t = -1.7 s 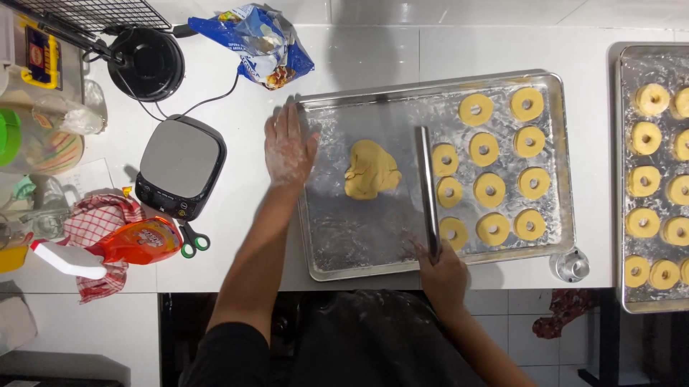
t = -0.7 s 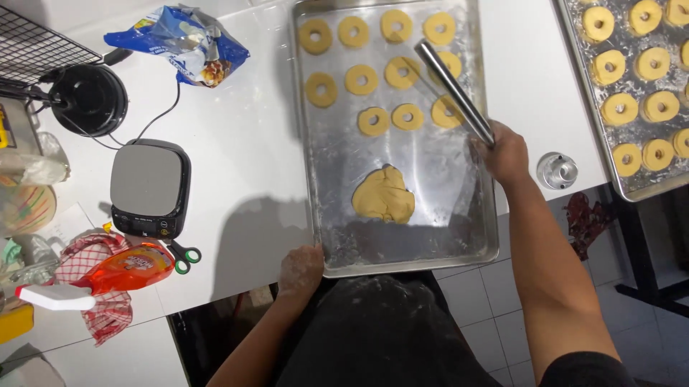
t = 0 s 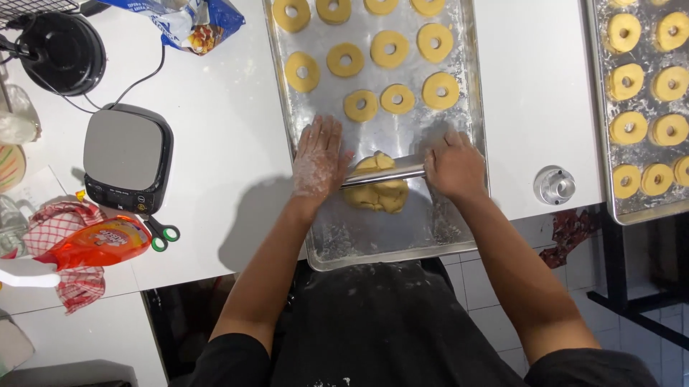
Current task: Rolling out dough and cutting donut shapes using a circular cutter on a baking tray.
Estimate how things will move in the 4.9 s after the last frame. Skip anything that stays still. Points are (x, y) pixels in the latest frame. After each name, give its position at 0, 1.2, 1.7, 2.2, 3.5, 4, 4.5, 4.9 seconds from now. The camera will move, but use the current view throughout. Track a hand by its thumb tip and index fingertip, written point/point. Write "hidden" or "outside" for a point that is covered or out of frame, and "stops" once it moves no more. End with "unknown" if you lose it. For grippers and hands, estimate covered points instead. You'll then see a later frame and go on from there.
steel rolling pin: (384, 174) (395, 169) (399, 159) (399, 142) (396, 136) (402, 128) (385, 172) (390, 186)
large piece of yellow dough: (376, 183) (377, 181) (376, 176) (375, 165) stops
left hand: (351, 149)/(336, 122) (360, 150)/(337, 115) (365, 139)/(342, 101) (365, 136)/(337, 97) (350, 107)/(332, 80) (359, 108)/(341, 114) (345, 139)/(338, 131) (359, 170)/(340, 140)
right hand: (423, 155)/(435, 153) (420, 142)/(444, 108) (414, 124)/(443, 93) (404, 124)/(434, 87) (410, 102)/(444, 67) (421, 116)/(433, 130) (424, 144)/(429, 141) (414, 167)/(437, 131)

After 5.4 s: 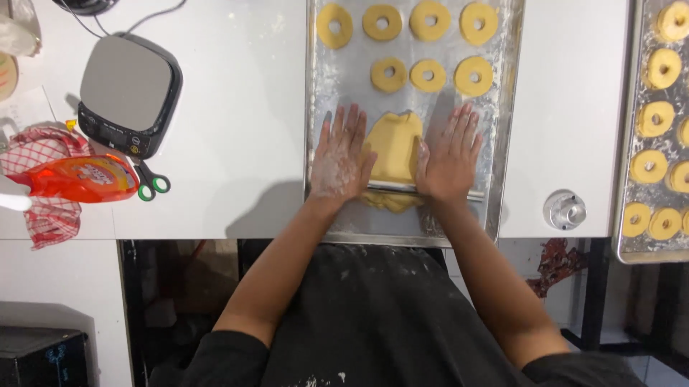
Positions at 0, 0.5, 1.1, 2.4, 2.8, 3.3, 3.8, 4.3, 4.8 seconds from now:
steel rolling pin: (401, 187) (401, 202) (398, 226) (403, 211) (400, 230) (398, 232) (409, 149) (404, 123) (408, 104)
large piece of yellow dough: (392, 160) (390, 170) (390, 175) (390, 174) (391, 180) (389, 174) (389, 183) (390, 174) (390, 168)
left hand: (375, 151)/(362, 112) (373, 177)/(360, 140) (372, 217)/(367, 180) (369, 201)/(355, 164) (371, 210)/(370, 177) (364, 238)/(356, 210) (370, 153)/(351, 138) (365, 125)/(351, 101) (371, 82)/(353, 45)
right hand: (422, 144)/(457, 110) (422, 174)/(453, 145) (411, 213)/(429, 180) (424, 201)/(444, 169) (425, 212)/(445, 178) (436, 249)/(442, 220) (451, 169)/(463, 158) (438, 137)/(459, 114) (455, 98)/(489, 69)

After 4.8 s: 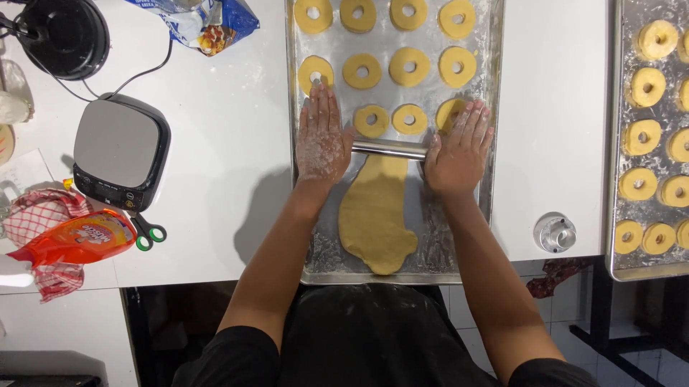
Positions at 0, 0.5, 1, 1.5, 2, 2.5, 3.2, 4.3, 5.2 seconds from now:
steel rolling pin: (391, 149) (392, 159) (395, 151) (388, 176) (389, 145) (389, 176) (390, 145) (384, 180) (389, 153)
left hand: (353, 131)/(332, 97) (357, 146)/(333, 113) (362, 142)/(341, 137) (364, 158)/(342, 119) (365, 98)/(336, 56) (365, 162)/(341, 122) (364, 140)/(342, 115) (368, 157)/(343, 114) (347, 160)/(341, 145)
right hand: (436, 141)/(467, 112) (433, 153)/(464, 125) (438, 155)/(458, 140) (421, 166)/(454, 137) (438, 102)/(478, 75) (421, 171)/(461, 145) (432, 122)/(466, 97) (415, 159)/(451, 130) (426, 165)/(442, 149)

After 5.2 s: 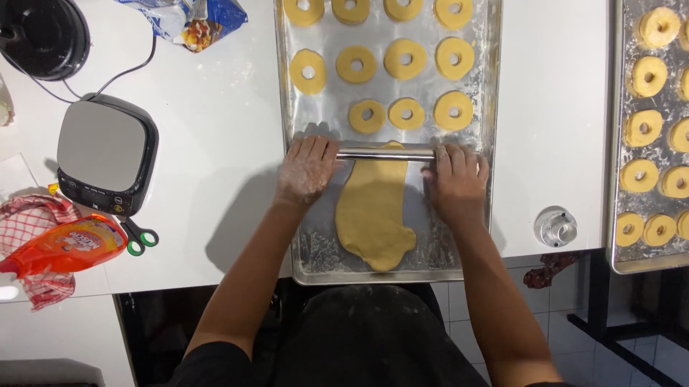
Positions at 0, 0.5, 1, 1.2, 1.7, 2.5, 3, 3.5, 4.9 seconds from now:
steel rolling pin: (385, 153) (381, 236) (379, 200) (379, 181) (379, 168) (386, 150) (385, 249) (368, 224) (378, 190)
left hand: (342, 160)/(335, 145) (327, 244)/(329, 229) (349, 178)/(315, 140) (349, 139)/(317, 102) (351, 151)/(324, 114) (351, 155)/(337, 140) (357, 264)/(341, 243) (333, 209)/(300, 178) (348, 218)/(317, 183)
right hand: (424, 164)/(439, 147) (436, 233)/(429, 221) (419, 163)/(453, 129) (432, 130)/(470, 98) (416, 145)/(442, 112) (435, 155)/(435, 143) (424, 244)/(419, 222) (402, 178)/(426, 140) (406, 182)/(422, 149)

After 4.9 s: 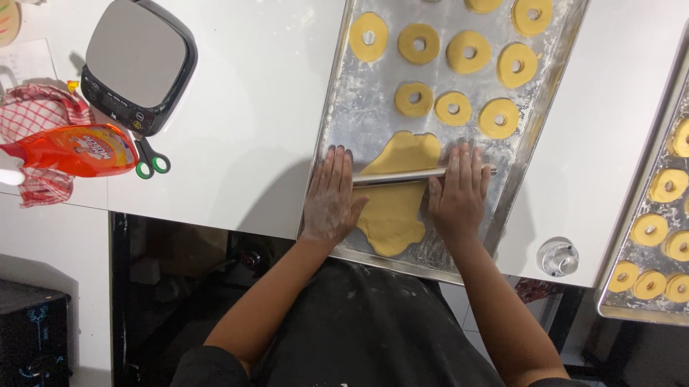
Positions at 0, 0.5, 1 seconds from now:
steel rolling pin: (409, 175) (406, 194) (409, 163)
left hand: (373, 194)/(351, 152) (369, 215)/(351, 173) (387, 126)/(373, 82)
right hand: (438, 174)/(462, 146) (425, 201)/(439, 163) (453, 143)/(492, 121)

